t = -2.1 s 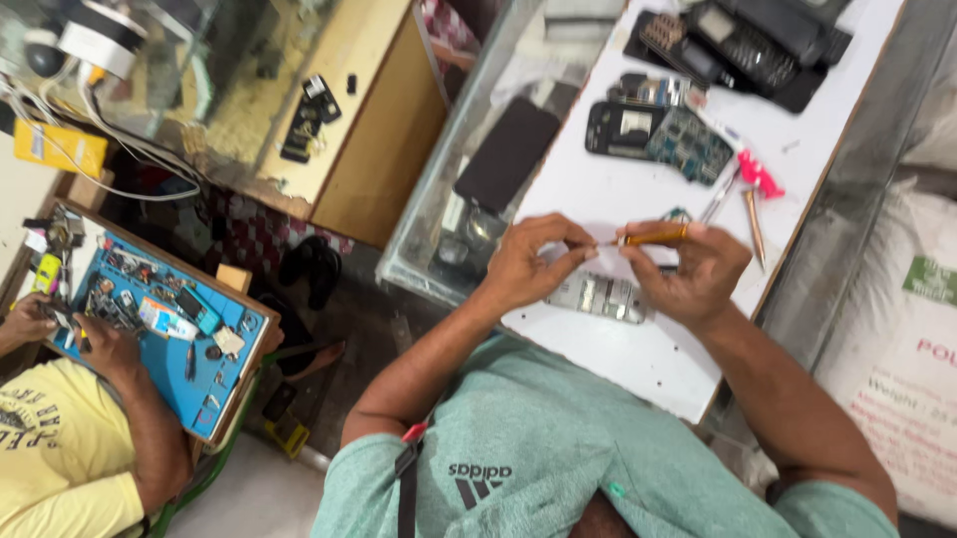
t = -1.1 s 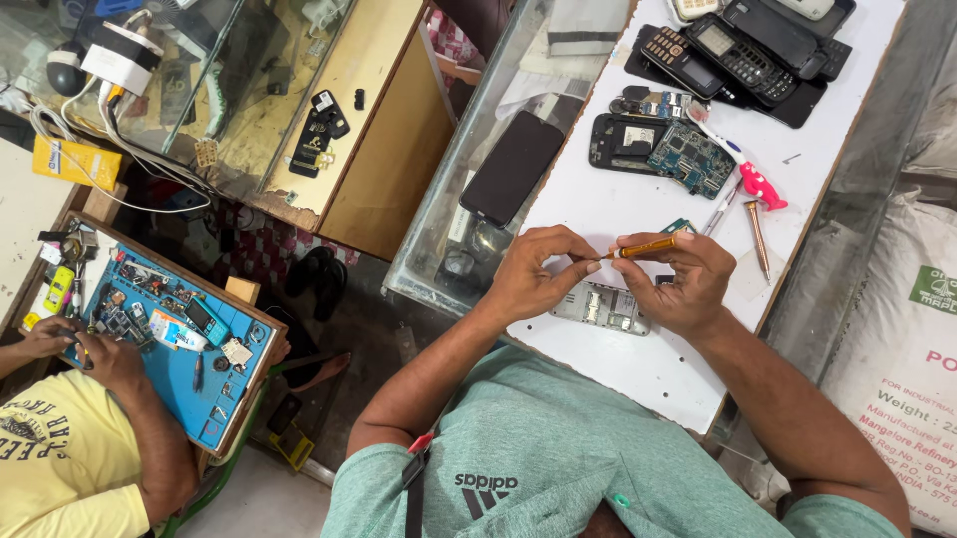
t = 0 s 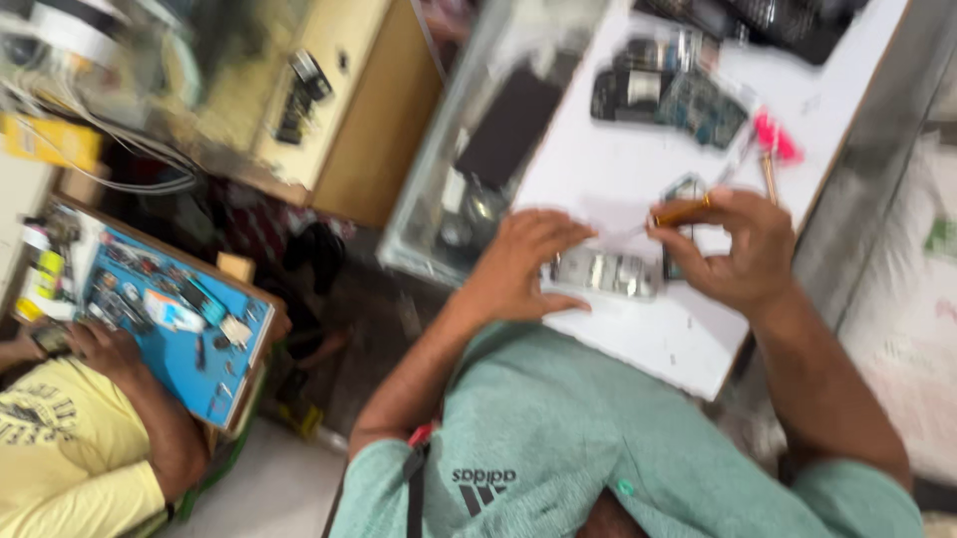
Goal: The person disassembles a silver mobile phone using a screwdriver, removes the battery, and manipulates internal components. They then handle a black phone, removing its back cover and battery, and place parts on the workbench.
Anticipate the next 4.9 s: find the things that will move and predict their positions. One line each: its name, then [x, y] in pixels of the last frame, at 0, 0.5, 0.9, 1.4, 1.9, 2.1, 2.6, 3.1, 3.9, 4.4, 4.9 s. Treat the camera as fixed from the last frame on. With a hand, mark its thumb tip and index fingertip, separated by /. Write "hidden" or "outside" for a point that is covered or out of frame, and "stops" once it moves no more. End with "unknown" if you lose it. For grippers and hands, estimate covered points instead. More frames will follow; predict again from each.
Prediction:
orange precision screwdriver: [673, 217] [644, 230] [639, 228] [632, 224] [631, 225] [624, 226] [619, 234] [623, 238] [625, 232] hidden hidden
silver keypad phone: [601, 272] [612, 265] [611, 264] [608, 264] [608, 265] [608, 265] [607, 272] [605, 274] [606, 268] [613, 256] [609, 243]
left hand: [583, 308]/[595, 230] [595, 293]/[598, 238] [596, 293]/[597, 238] [597, 294]/[596, 237] [596, 297]/[598, 233] [594, 293]/[596, 232] [594, 298]/[598, 238] [592, 300]/[595, 247] [595, 293]/[593, 239] [594, 289]/[593, 235] [597, 277]/[588, 225]
right hand: [658, 234]/[715, 188] [624, 250]/[668, 214] [619, 248]/[653, 215] [614, 246]/[648, 212] [604, 251]/[644, 207] [602, 247]/[640, 207] [601, 252]/[641, 217] [601, 259]/[635, 221] [603, 253]/[630, 214] unknown

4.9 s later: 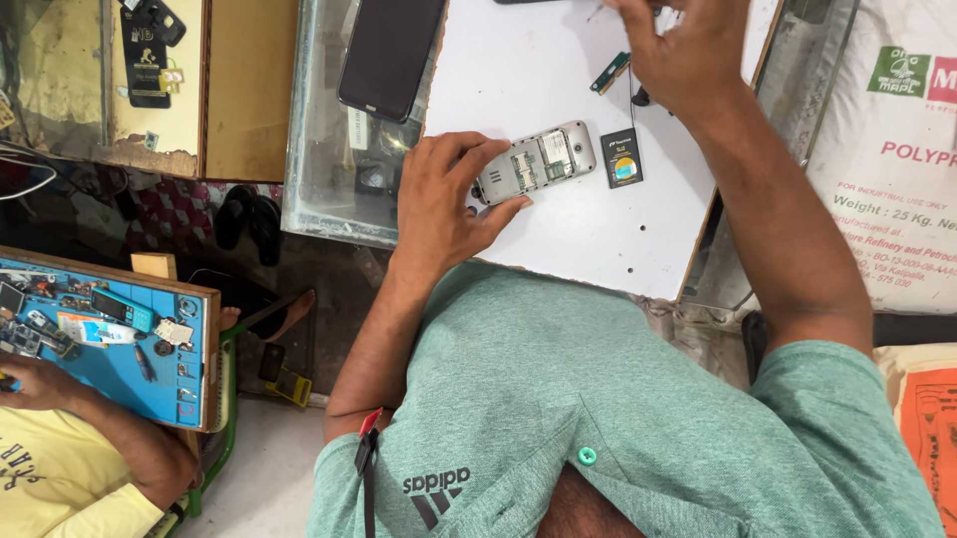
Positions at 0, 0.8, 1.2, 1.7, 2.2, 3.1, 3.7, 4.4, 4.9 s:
orange precision screwdriver: hidden [604, 117] [598, 120] [592, 133] [601, 121] [565, 145] [559, 151] [547, 161] [551, 159]
silver keypad phone: [534, 163] [529, 130] [527, 126] [527, 129] [529, 135] [530, 137] [532, 136] [530, 144] [532, 147]
left hand: [527, 205]/[504, 147] [542, 160]/[530, 142] [539, 155]/[532, 146] [538, 159]/[530, 147] [539, 180]/[521, 117] [511, 182]/[507, 122] [513, 182]/[508, 122] [532, 183]/[513, 114] [535, 185]/[515, 118]
right hand: outside [579, 142]/[650, 90] [579, 147]/[652, 99] [569, 154]/[637, 127] [573, 150]/[645, 104] [543, 174]/[580, 137] [535, 179]/[571, 146] [521, 186]/[557, 148] [525, 192]/[565, 144]

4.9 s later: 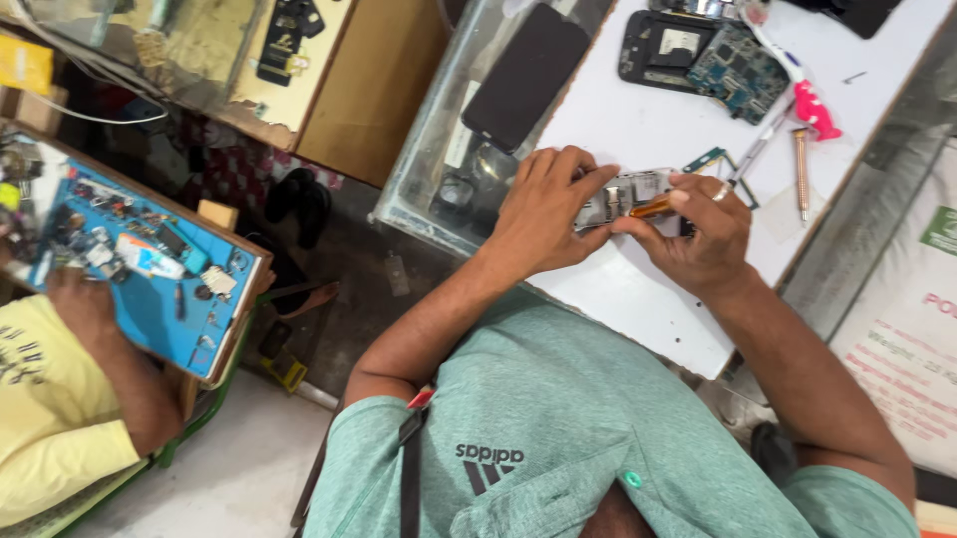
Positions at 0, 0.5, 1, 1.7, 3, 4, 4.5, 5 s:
orange precision screwdriver: [649, 208] [650, 211] [638, 214] [637, 211] [790, 145] [649, 192] [679, 198] [675, 198]
silver keypad phone: [624, 197] [629, 196] [626, 199] [622, 204] [611, 180] [534, 124] [518, 137] [600, 160]
left hand: [616, 231]/[616, 169] [621, 232]/[616, 171] [613, 234]/[615, 171] [618, 237]/[618, 174] [605, 213]/[595, 146] [533, 146]/[508, 93] [515, 154]/[494, 85] [606, 191]/[622, 127]
right hand: [612, 232]/[671, 196] [611, 233]/[663, 199] [613, 229]/[655, 202] [612, 236]/[657, 204] [809, 174]/[797, 166] [638, 233]/[659, 167] [675, 209]/[677, 181] [669, 211]/[675, 182]

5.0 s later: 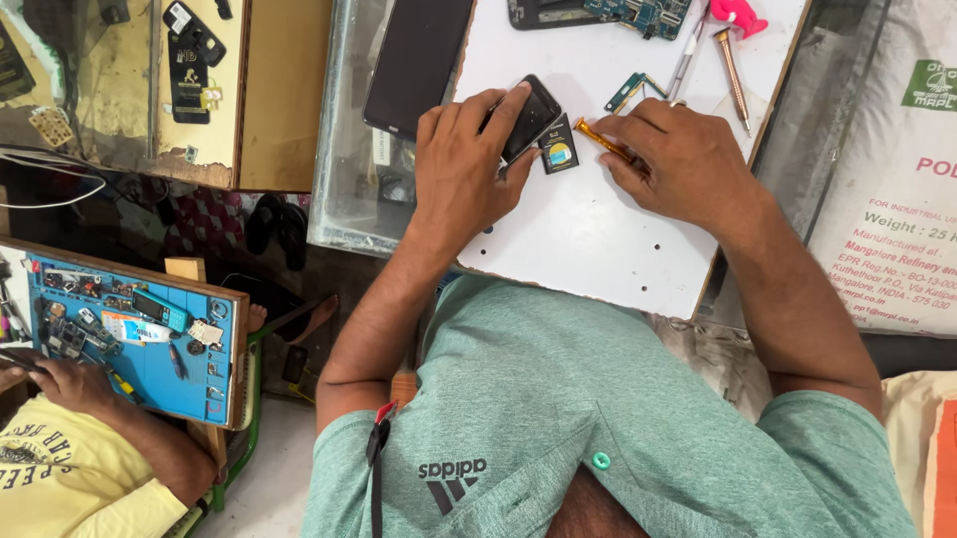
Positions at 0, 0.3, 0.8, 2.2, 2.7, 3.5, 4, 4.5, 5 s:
orange precision screwdriver: [606, 143] [608, 143] [615, 150] [626, 144] [629, 141] [630, 151] [634, 152] [630, 160] [626, 159]
silver keypad phone: [511, 126] [519, 104] [536, 102] stops
left hand: [531, 155]/[523, 85] [536, 142]/[536, 70] [551, 44]/[570, 6] outside outside outside outside [572, 6]/outside [569, 18]/outside
right hand: [604, 158]/[602, 127] [605, 162]/[605, 129] [605, 164]/[606, 132] [613, 155]/[616, 125] [614, 157]/[620, 124] [620, 161]/[626, 136] [629, 159]/[630, 139] [619, 166]/[623, 146] [619, 170]/[615, 143]

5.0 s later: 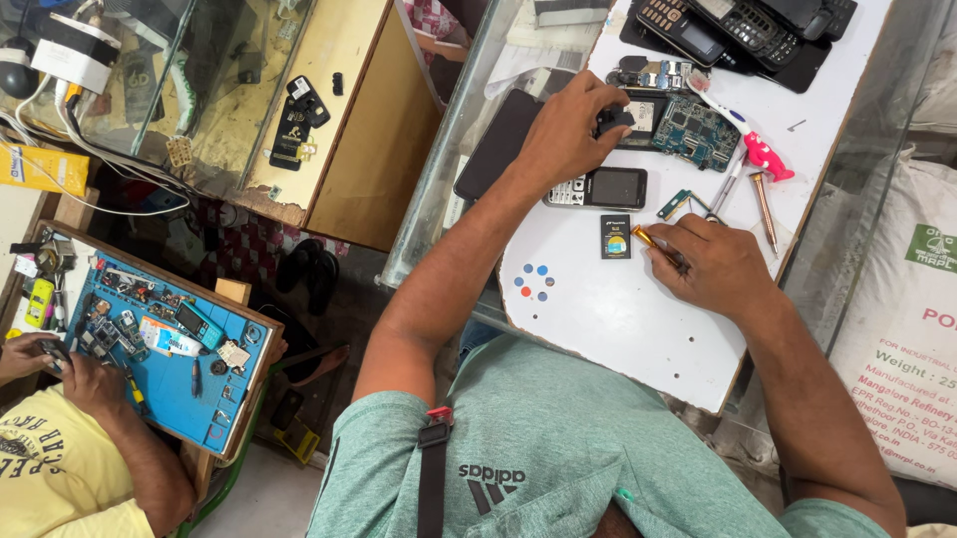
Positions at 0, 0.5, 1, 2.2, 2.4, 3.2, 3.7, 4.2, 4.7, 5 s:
black smartphone frame with screen: [643, 120] [638, 118] [635, 118] [630, 109] [630, 110] [631, 118] [624, 123] [619, 120] [624, 126] [630, 134]
left hand: [626, 133]/[624, 101] [616, 158]/[612, 97] [615, 156]/[611, 95] [606, 163]/[605, 72] [609, 159]/[605, 75] [610, 160]/[607, 85] [605, 161]/[605, 85] [608, 156]/[598, 92] [618, 129]/[605, 106] [627, 133]/[610, 125]

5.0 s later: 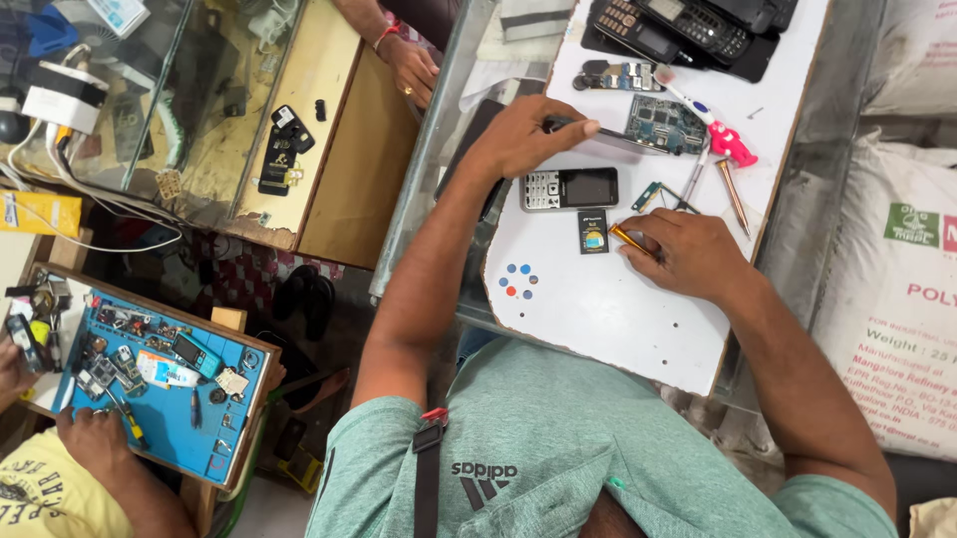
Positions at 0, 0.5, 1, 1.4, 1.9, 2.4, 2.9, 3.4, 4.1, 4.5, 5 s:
black smartphone frame with screen: [601, 133] [629, 110] [639, 95] [663, 79] [564, 102] [558, 124] [564, 126] [598, 124] [625, 76] [630, 77] [631, 112]
small black plastic phone part: hidden hidden hidden hidden [634, 138] [626, 144] [612, 151] [610, 156] hidden hidden hidden
left hand: [596, 132]/[582, 126] [589, 97]/[595, 137] [590, 92]/[619, 125] [604, 95]/[637, 117] [545, 103]/[576, 78] [546, 104]/[578, 114] [558, 106]/[584, 113] [605, 128]/[610, 107] [647, 144]/[619, 67] [658, 147]/[621, 62] [621, 151]/[616, 66]
right hand: [626, 254]/[625, 230] [623, 249]/[624, 224] [627, 245]/[630, 222] [635, 247]/[635, 225] [613, 250]/[615, 226] [633, 159]/[639, 150] [624, 155]/[631, 157] [626, 172]/[628, 126] [632, 169]/[635, 128] [643, 167]/[637, 122] [666, 165]/[668, 102]

